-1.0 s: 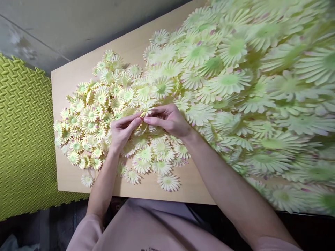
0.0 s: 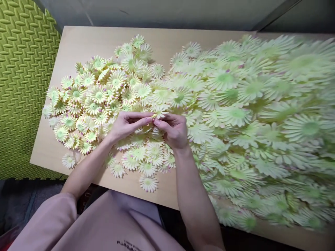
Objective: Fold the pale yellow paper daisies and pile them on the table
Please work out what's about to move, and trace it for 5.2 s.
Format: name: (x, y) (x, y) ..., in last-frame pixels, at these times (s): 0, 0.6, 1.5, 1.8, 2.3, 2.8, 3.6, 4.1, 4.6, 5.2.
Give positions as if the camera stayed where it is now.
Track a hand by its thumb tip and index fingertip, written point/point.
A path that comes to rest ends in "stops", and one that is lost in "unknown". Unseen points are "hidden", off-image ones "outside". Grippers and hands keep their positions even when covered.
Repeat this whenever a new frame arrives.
small stack of pale yellow paper daisies: (159, 114) (153, 114) (137, 109) (144, 111) (147, 104) (150, 110) (147, 110) (149, 112) (149, 111) (148, 109)
pale yellow paper daisy: hidden hidden (182, 119) (171, 127) hidden hidden hidden hidden hidden hidden
left hand: (151, 122)/(155, 115) (143, 118)/(149, 115) (131, 103)/(131, 108) (142, 110)/(141, 113) (147, 116)/(147, 116) (145, 111)/(143, 114) (144, 110)/(142, 114) (149, 122)/(144, 116) (143, 110)/(131, 108) (142, 110)/(136, 106)
right hand: (153, 121)/(153, 123) (149, 122)/(148, 124) (185, 112)/(179, 123) (180, 111)/(175, 122) (146, 119)/(148, 118) (154, 113)/(153, 117) (146, 118)/(146, 116) (145, 122)/(148, 118) (157, 112)/(156, 114) (152, 121)/(156, 120)

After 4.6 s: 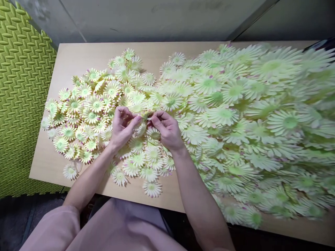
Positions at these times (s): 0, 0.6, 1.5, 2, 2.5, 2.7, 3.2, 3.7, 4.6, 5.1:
pale yellow paper daisy: hidden hidden hidden hidden (150, 118) (161, 115) (166, 98) stops
left hand: (140, 117)/(129, 116) (139, 117)/(133, 114) (146, 121)/(147, 119) (145, 119)/(147, 118) (138, 114)/(139, 120) (139, 116)/(142, 120) (139, 115)/(143, 113) (148, 123)/(150, 115) (145, 121)/(149, 115) (146, 119)/(151, 117)
right hand: (154, 118)/(152, 119) (150, 127)/(153, 125) (142, 132)/(146, 125) (146, 125)/(146, 123) (157, 115)/(154, 118) (165, 111)/(164, 113) (167, 115)/(156, 126) (148, 123)/(147, 123) (147, 127)/(145, 125) (142, 131)/(143, 124)

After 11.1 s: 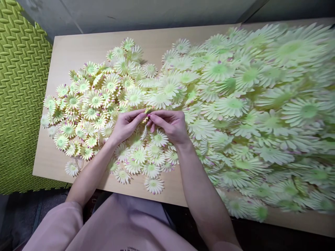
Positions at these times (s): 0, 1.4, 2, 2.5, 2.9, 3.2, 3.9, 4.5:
small stack of pale yellow paper daisies: (147, 115) (148, 115) (149, 112) (145, 113) (140, 111) (142, 110) (148, 110) (156, 111)
pale yellow paper daisy: hidden hidden hidden hidden (148, 114) (159, 111) (167, 92) (167, 92)
left hand: (147, 115)/(150, 110) (154, 126)/(155, 108) (147, 119)/(149, 115) (144, 115)/(143, 116) (131, 107)/(132, 110) (133, 108)/(133, 110) (142, 114)/(143, 111) (142, 123)/(155, 116)
right hand: (151, 118)/(148, 117) (149, 119)/(147, 120) (150, 118)/(149, 119) (148, 119)/(147, 120) (156, 115)/(156, 115) (168, 112)/(168, 115) (150, 122)/(149, 121) (146, 123)/(148, 119)

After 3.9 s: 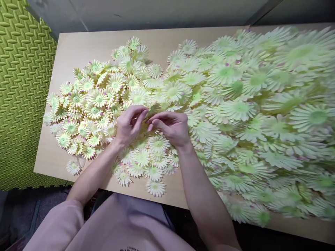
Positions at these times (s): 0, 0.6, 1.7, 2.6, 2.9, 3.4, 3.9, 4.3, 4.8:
small stack of pale yellow paper daisies: (152, 110) (160, 111) (159, 113) (153, 113) (152, 113) stops
left hand: (146, 114)/(147, 110) (146, 123)/(159, 116) (145, 113)/(148, 107) (151, 114)/(154, 115) (151, 114)/(152, 117) stops

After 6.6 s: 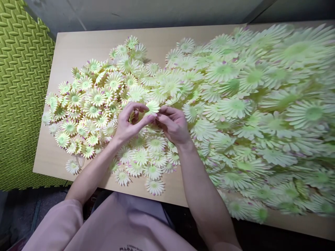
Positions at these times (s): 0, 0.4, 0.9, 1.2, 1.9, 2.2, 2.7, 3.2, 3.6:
left hand: (154, 117)/(148, 112) (153, 116)/(150, 114) (151, 114)/(150, 115) (151, 114)/(150, 115) (153, 115)/(152, 116) (153, 116)/(152, 116) (153, 115)/(152, 115) (154, 117)/(153, 116) (147, 110)/(144, 114)

